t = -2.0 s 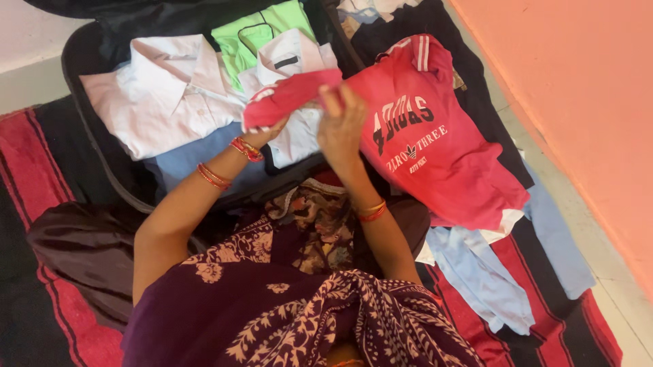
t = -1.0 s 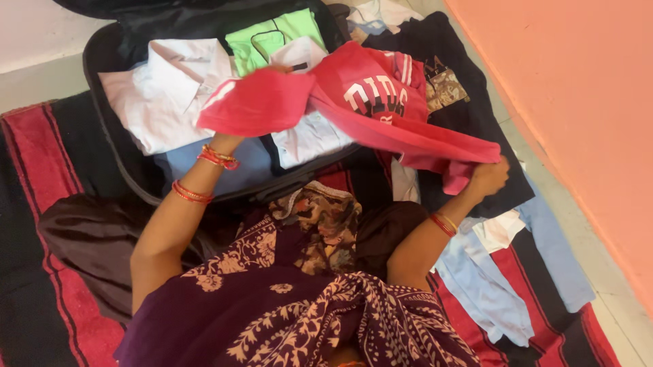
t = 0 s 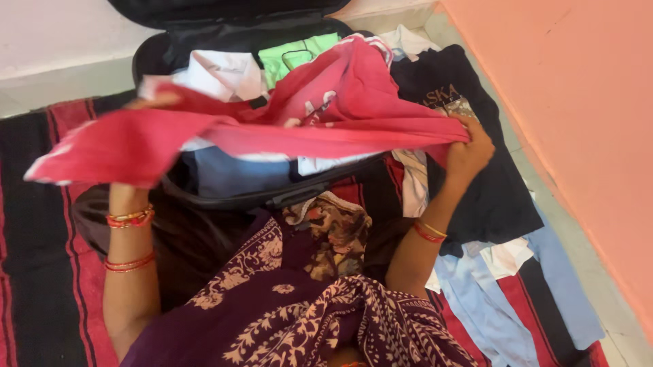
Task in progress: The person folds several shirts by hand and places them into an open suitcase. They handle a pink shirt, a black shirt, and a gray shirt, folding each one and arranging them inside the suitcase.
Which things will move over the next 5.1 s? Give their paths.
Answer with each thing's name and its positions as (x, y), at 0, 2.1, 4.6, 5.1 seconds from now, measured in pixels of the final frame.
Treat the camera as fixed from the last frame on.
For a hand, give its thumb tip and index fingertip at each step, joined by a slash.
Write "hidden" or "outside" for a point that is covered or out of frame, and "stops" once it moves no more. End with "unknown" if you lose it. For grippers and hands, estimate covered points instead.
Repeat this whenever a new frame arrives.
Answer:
pink Adidas T-shirt: (291, 120) (213, 24) (273, 84) (268, 82)
left hand: (196, 92)/(193, 71) (52, 120)/(64, 94) unknown
right hand: (457, 124)/(457, 115) (506, 27)/(500, 23) (376, 86)/(374, 80) (386, 82)/(384, 79)

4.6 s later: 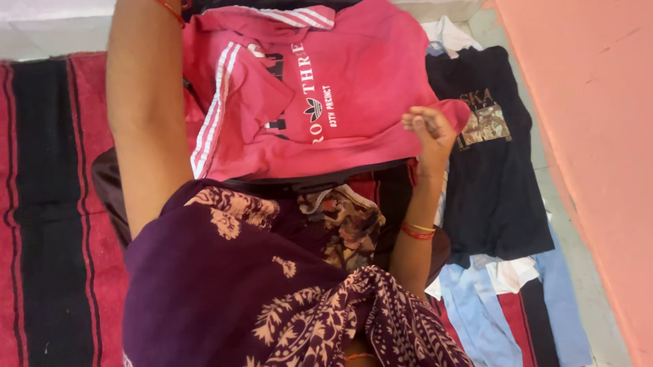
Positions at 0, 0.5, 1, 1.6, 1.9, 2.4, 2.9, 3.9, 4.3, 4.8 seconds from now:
pink Adidas T-shirt: (306, 97) (302, 94) (297, 99) (303, 106) (305, 106) (291, 96) (302, 82) (297, 83) (308, 88) (300, 128)
right hand: (416, 116)/(414, 109) (428, 113)/(425, 109) (457, 121)/(456, 117) (420, 124)/(423, 101) (429, 127)/(434, 119) (475, 78)/(485, 78) (459, 124)/(465, 119) (450, 112)/(451, 114) (535, 112)/(531, 103) (464, 155)/(466, 151)

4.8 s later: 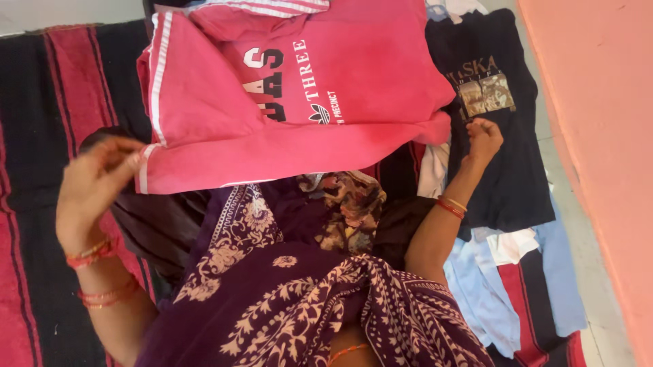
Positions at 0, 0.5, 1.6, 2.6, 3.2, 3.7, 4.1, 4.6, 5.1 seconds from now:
pink Adidas T-shirt: (296, 97) (291, 99) (301, 101) (299, 87) (297, 84) (300, 80) (298, 100) (305, 95) (302, 95)
left hand: (137, 153)/(132, 145) (244, 121)/(253, 99) (234, 100)/(231, 91) (249, 121)/(253, 103) outside outside (203, 139)/(214, 131) (195, 123)/(201, 118) (97, 107)/(78, 97)
right hand: (471, 120)/(474, 116) (438, 140)/(444, 120) (490, 77)/(494, 72) (394, 90)/(400, 71) (398, 85)/(400, 75) (402, 83)/(404, 75) (402, 68)/(405, 55) outside outside

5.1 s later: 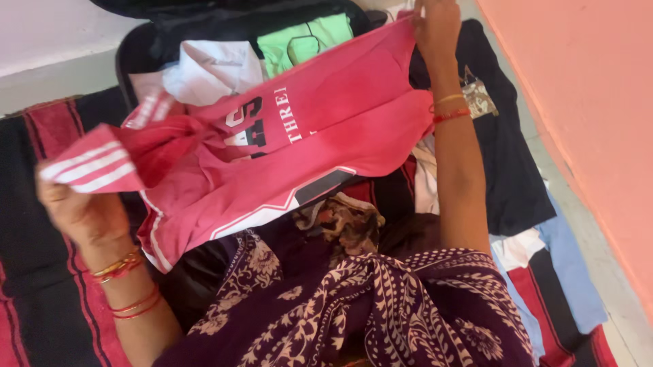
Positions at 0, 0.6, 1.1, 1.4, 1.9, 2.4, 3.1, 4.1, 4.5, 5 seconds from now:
pink Adidas T-shirt: (286, 138) (290, 143) (276, 140) (265, 133) (276, 143) (268, 137) (277, 137) (276, 131) (274, 132) (278, 129)
left hand: (95, 177)/(76, 170) (122, 186)/(125, 185) (199, 200)/(196, 182) (286, 179)/(284, 168) (177, 96)/(170, 86) unknown
right hand: (416, 16)/(420, 12) (438, 84)/(442, 76) (377, 103)/(377, 99) (300, 172)/(294, 142) (348, 128)/(349, 124) (340, 95)/(345, 91) (331, 116)/(329, 112) (342, 46)/(347, 37) (333, 51)/(336, 44) (330, 30)/(342, 23)

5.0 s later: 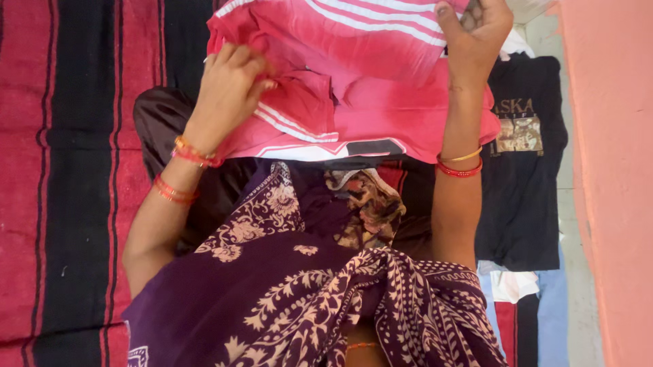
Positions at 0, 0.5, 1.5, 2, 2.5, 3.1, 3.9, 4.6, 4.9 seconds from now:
pink Adidas T-shirt: (347, 87) (343, 89) (342, 92) (346, 71) (334, 93) (342, 95) (346, 97) (334, 93) (333, 96)
left hand: (266, 83)/(264, 68) (278, 12)/outside (245, 6)/(233, 5) (261, 14)/(271, 12) outside (253, 41)/(247, 21) (235, 30)/(245, 27) (316, 125)/(329, 95) (319, 125)/(330, 95)
right hand: (439, 3)/outside (432, 38)/(463, 7) (379, 32)/(377, 23) (297, 106)/(297, 93) (279, 177)/(271, 170) (373, 74)/(383, 55) (375, 85)/(379, 69) (486, 136)/(485, 135) (466, 140)/(467, 134)

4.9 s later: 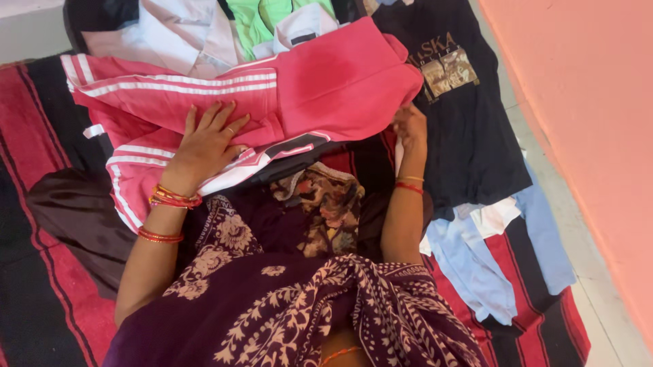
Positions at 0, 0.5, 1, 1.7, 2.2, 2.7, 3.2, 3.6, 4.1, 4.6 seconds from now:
pink Adidas T-shirt: (255, 112) (252, 112) (257, 113) (257, 115) (254, 114) (254, 114) (260, 113) (231, 115) (233, 114) (224, 115)
left hand: (244, 150)/(245, 117) (243, 152)/(245, 119) (244, 153)/(247, 121) (242, 153)/(246, 121) (241, 152)/(245, 121) (240, 154)/(246, 124) (245, 153)/(249, 122) (242, 153)/(247, 123) (249, 144)/(254, 124) (375, 344)/(383, 347)
right hand: (402, 108)/(402, 101) (390, 110)/(391, 98) (423, 106)/(429, 96) (403, 109)/(403, 96) (437, 98)/(414, 92) (415, 53)/(395, 57) (410, 26)/(425, 10) (273, 134)/(272, 109) (318, 105)/(313, 99) (317, 99)/(318, 96)

